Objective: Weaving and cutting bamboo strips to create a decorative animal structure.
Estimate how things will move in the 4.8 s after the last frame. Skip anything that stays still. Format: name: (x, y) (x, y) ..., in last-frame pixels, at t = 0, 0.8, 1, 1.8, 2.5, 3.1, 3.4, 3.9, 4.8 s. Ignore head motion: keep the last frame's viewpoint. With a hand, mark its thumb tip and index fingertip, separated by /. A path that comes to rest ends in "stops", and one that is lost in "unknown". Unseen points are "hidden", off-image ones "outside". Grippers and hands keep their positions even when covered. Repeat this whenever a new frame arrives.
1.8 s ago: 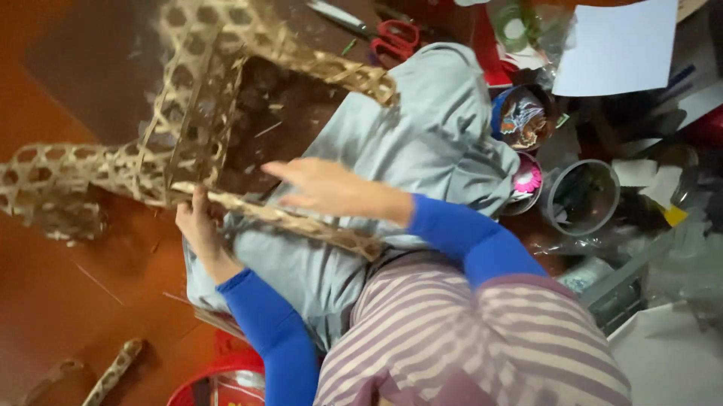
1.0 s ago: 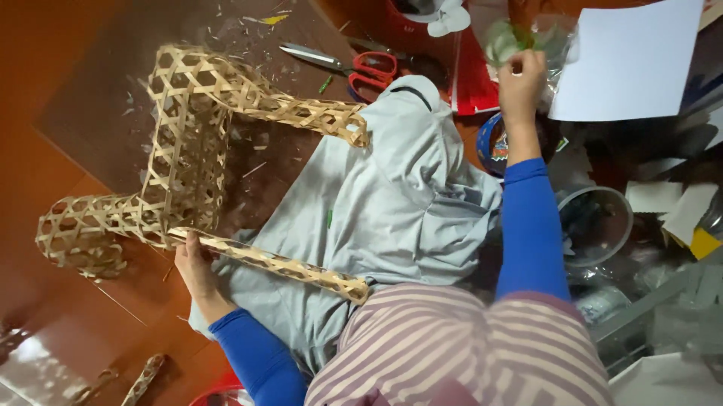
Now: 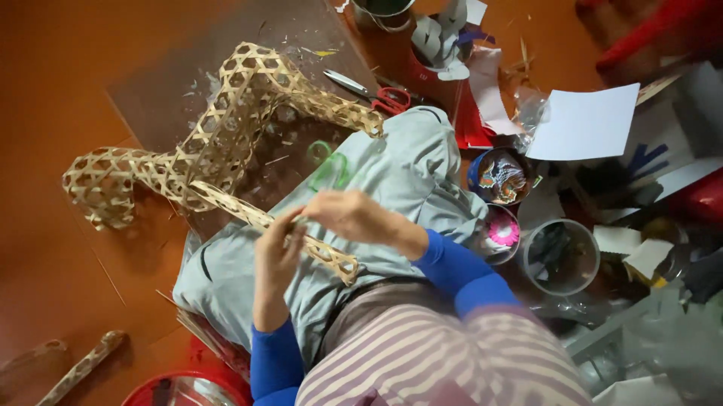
woven bamboo horse frame: (224, 133) (224, 133) (224, 133) (224, 133) (210, 122) (207, 135) (195, 137) (206, 141) (221, 138)
green plastic ribbon: (328, 169) (365, 174) (241, 247) (172, 211) (260, 157) (247, 166) (224, 199) (163, 262) (188, 263)
left hand: (308, 233)/(301, 209) (261, 245)/(262, 234) (248, 263)/(249, 256) (182, 224)/(176, 221) (206, 226)/(198, 214) (177, 219)/(183, 221) (188, 220)/(181, 216) (193, 222)/(188, 225) (207, 229)/(194, 230)
right hand: (312, 219)/(306, 214) (269, 250)/(249, 237) (266, 222)/(262, 219) (197, 190)/(197, 186) (192, 204)/(192, 203) (198, 212)/(198, 207) (160, 226)/(155, 224) (201, 225)/(196, 227) (205, 218)/(194, 217)

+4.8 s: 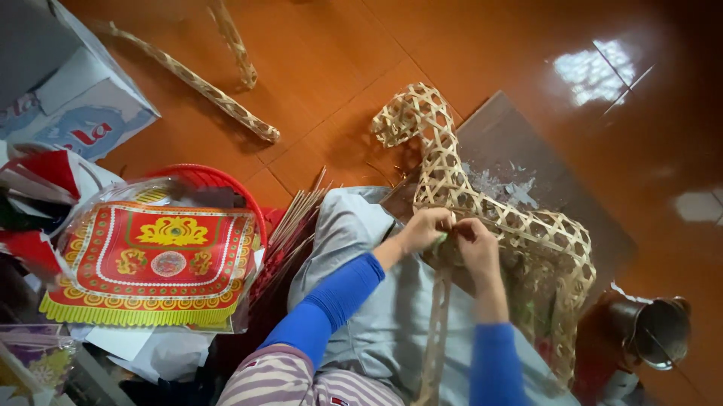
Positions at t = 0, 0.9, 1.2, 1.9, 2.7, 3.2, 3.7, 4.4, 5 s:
woven bamboo horse frame: (503, 223) (506, 218) (504, 216) (503, 220) (503, 215) (505, 214) (508, 216) (490, 209) (492, 210)
green plastic ribbon: (441, 239) (444, 238) (440, 236) (448, 224) (484, 226) (517, 264) (512, 263) (474, 219) (463, 217)
red-handled scissors: (617, 365) (617, 365) (617, 365) (617, 365) (617, 365) (617, 365) (617, 365) (617, 365) (537, 335)
left hand: (451, 237)/(450, 228) (453, 230)/(448, 229) (455, 225)/(449, 231) (454, 227)/(453, 222) (453, 219)/(454, 217) (447, 221)/(453, 192) (446, 228)/(451, 221) (435, 208)/(429, 219) (436, 206)/(430, 209)
right hand: (457, 232)/(457, 223) (463, 226)/(463, 225) (465, 224)/(462, 222) (457, 230)/(458, 230) (460, 226)/(460, 220) (452, 229)/(454, 232) (455, 221)/(451, 223) (537, 299)/(540, 293) (526, 351)/(533, 354)

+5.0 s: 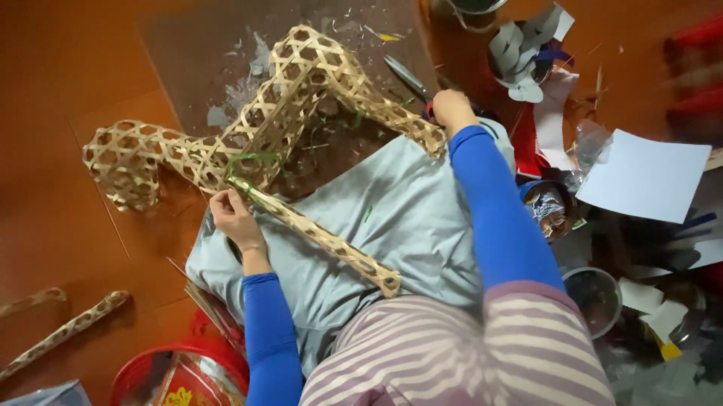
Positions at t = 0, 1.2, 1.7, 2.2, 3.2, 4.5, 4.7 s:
woven bamboo horse frame: (271, 118) (271, 118) (271, 118) (271, 118) (220, 76) hidden hidden
green plastic ribbon: (254, 160) (236, 150) (243, 189) (306, 163) (353, 95) hidden (199, 180)
red-handled scissors: (427, 99) (316, 201) (308, 201) (286, 211) (312, 182) (255, 212) (255, 212)
left hand: (229, 190)/(233, 195) (220, 169)/(220, 169) (227, 207)/(227, 205) (311, 211)/(308, 213) (88, 161)/(96, 161) unknown
right hand: (437, 117)/(444, 109) (323, 231)/(324, 194) (308, 220)/(319, 201) (295, 222)/(295, 212) (315, 185)/(318, 183) (180, 173)/(171, 169) (196, 185)/(161, 163)

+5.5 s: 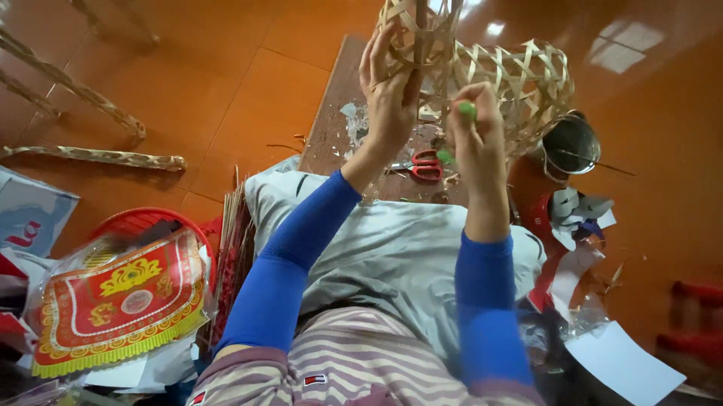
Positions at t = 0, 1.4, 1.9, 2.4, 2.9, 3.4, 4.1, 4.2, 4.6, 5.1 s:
woven bamboo horse frame: (486, 79) (492, 86) (505, 91) (511, 95) (518, 100) (520, 88) (491, 87) (482, 87) (457, 87) (458, 81)
green plastic ribbon: (461, 118) (519, 130) (424, 74) (428, 64) (425, 84) (449, 79) (419, 123) (417, 132) (407, 152) (409, 146)
left hand: (419, 72)/(417, 68) (426, 80)/(426, 75) (427, 94)/(426, 88) (413, 58)/(408, 58) (408, 84)/(409, 83) (437, 78)/(438, 69) (430, 91)/(432, 83) (432, 93)/(439, 87) (426, 101)/(432, 86) (427, 94)/(434, 86)
right hand: (460, 97)/(452, 109) (453, 66)/(460, 73) (433, 70)/(426, 60) (436, 75)/(430, 61) (436, 77)/(430, 66) (450, 92)/(464, 63) (435, 92)/(442, 91) (436, 89)/(447, 83) (439, 84)/(438, 72) (470, 79)/(471, 82)

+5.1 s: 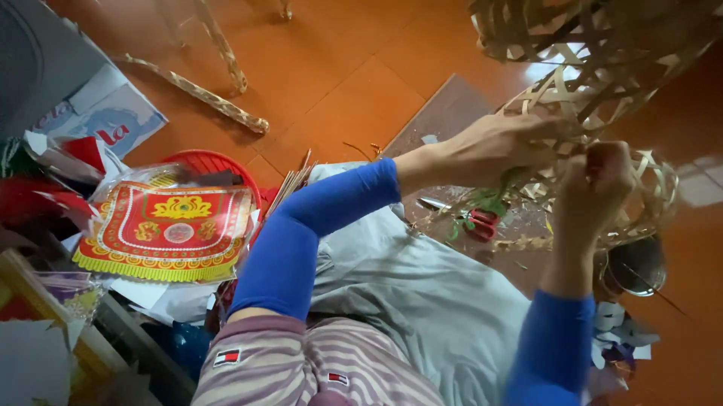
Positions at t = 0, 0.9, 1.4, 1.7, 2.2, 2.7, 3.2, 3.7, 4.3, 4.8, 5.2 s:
woven bamboo horse frame: (582, 158) (576, 162) (591, 170) (590, 169) (589, 169) (594, 163) (597, 174) (588, 173) (601, 171) stops
green plastic ribbon: (497, 194) (513, 196) (582, 196) (620, 180) (598, 162) (617, 156) (651, 146) (642, 123) (629, 139) (605, 149) (590, 163)
red-handled scissors: (463, 215) (463, 215) (463, 215) (463, 215) (463, 215) (463, 215) (463, 215) (463, 215) (486, 237) (558, 282) (585, 195)
left hand: (542, 156)/(552, 153) (553, 135)/(558, 116) (551, 160)/(568, 150) (555, 150)/(576, 136) (556, 144)/(578, 119) (550, 156)/(560, 138) (537, 162)/(537, 148) (503, 159)/(503, 154) (490, 189)/(483, 184) (484, 192)/(475, 196) (482, 204)/(479, 204)
right hand: (586, 161)/(585, 164) (553, 151)/(563, 152) (587, 166)/(590, 140) (555, 155)/(573, 148) (550, 150)/(555, 150) (574, 136)/(581, 135) (492, 185)/(506, 169) (478, 242)/(474, 236) (483, 248)/(496, 240) (538, 313)/(535, 284) (587, 233)/(540, 204)

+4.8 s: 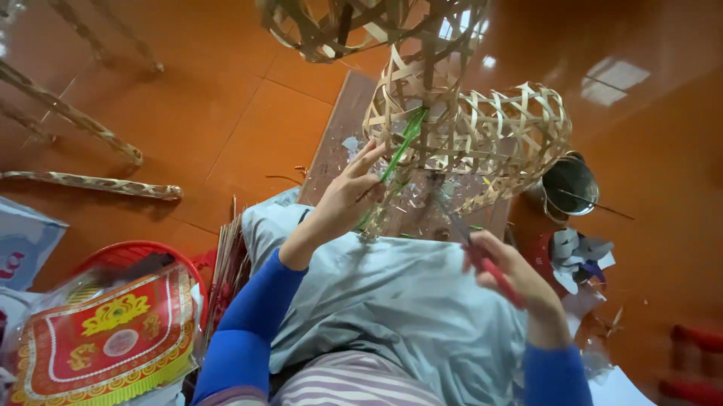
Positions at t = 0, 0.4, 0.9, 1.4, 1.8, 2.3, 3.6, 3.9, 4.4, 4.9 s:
woven bamboo horse frame: (469, 130) (469, 130) (469, 130) (371, 97) (342, 106) (326, 120) stops
green plastic ribbon: (401, 147) (397, 162) (356, 204) (364, 241) (361, 234) stops
red-handled scissors: (472, 246) (432, 166) (466, 225) (460, 236) (458, 242) hidden (441, 234) stops
long woven bamboo tube: (96, 184) (96, 184) (96, 184) (96, 184) (96, 184) (135, 196) (307, 159) (302, 212) (301, 243) (290, 254)
left hand: (381, 191)/(376, 197) (385, 202)/(382, 203) (363, 205)/(359, 191) (380, 200)/(370, 185) (385, 183)/(373, 179) (179, 196)/(151, 191) (380, 296)/(385, 286) (254, 215)/(267, 197) (240, 181)/(203, 159) (190, 179)/(202, 182)
right hand: (475, 277)/(466, 249) (466, 199)/(430, 182) (473, 254)/(466, 241) (471, 243)/(472, 232) (469, 240)/(472, 228) (466, 240)/(466, 235) (365, 260)/(360, 243) (389, 300)/(381, 269) (378, 324)/(369, 302) (361, 334)/(361, 303)

